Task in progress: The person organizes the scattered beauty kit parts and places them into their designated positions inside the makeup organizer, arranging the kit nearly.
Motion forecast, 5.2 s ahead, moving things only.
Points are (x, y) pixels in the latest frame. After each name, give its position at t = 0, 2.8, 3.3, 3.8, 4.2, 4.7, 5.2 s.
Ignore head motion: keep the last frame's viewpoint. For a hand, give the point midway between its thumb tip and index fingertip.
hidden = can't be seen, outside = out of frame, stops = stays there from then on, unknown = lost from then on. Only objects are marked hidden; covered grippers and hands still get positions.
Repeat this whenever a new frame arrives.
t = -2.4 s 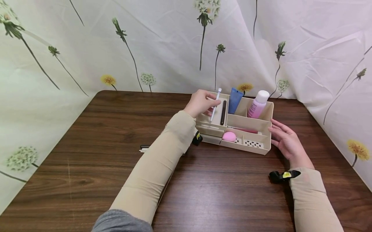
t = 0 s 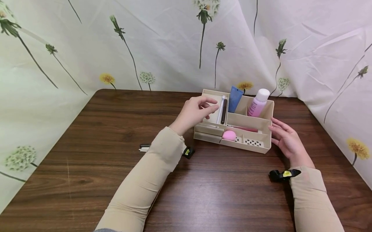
black makeup brush with pale tip: (145, 146) (160, 145) (160, 145) (160, 146) (160, 145) (163, 141) (173, 132)
left hand: (210, 106) (157, 145) (156, 147) (155, 148) (156, 147) (158, 143) (168, 133)

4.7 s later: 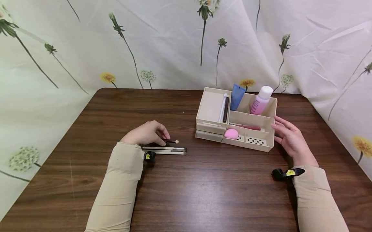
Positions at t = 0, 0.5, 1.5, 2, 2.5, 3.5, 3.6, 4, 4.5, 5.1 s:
black makeup brush with pale tip: (164, 140) (174, 131) (185, 121) (196, 114) (205, 104) (219, 106) (218, 105) (217, 106) (220, 108) (220, 108)
left hand: (160, 142) (169, 132) (181, 115) (191, 108) (200, 96) (214, 99) (214, 99) (212, 100) (212, 100) (214, 105)

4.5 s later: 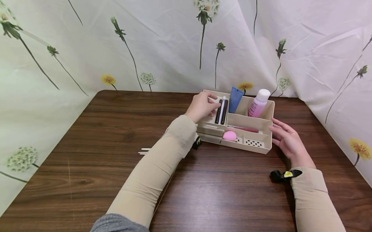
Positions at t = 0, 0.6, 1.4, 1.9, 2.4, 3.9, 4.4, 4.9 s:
cream makeup brush with silver ferrule: (146, 149) (146, 149) (146, 149) (146, 149) (146, 149) (163, 150) (165, 148) (166, 140)
left hand: (211, 102) (212, 107) (198, 122) (185, 128) (174, 134) (166, 153) (166, 149) (168, 138)

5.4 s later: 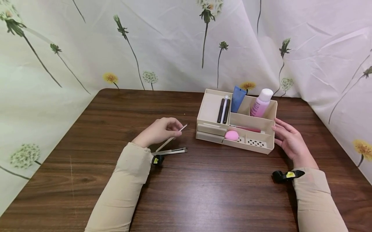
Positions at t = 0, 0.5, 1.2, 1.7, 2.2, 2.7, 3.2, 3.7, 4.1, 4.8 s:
cream makeup brush with silver ferrule: (172, 138) (179, 131) (189, 119) (198, 108) (209, 106) (214, 103) (216, 104) (217, 106) stops
left hand: (174, 132) (179, 122) (185, 105) (192, 93) (204, 95) (210, 96) (213, 97) (214, 100) stops

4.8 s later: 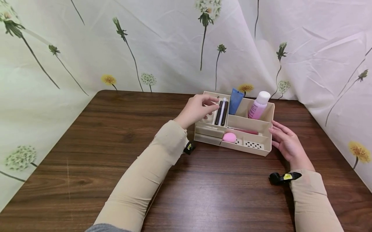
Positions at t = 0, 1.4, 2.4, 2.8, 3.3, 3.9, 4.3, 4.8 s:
left hand: (211, 104) (188, 127) (173, 135) (169, 144) (168, 149) stops

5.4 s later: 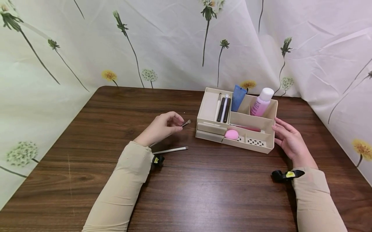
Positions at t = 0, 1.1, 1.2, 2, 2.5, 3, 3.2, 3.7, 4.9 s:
cream makeup brush with dark ferrule: (171, 133) (180, 123) (183, 123) (200, 112) (209, 103) (214, 102) (214, 103) stops
left hand: (175, 126) (178, 115) (181, 114) (197, 104) (204, 96) (210, 95) (211, 96) (211, 98) (209, 100)

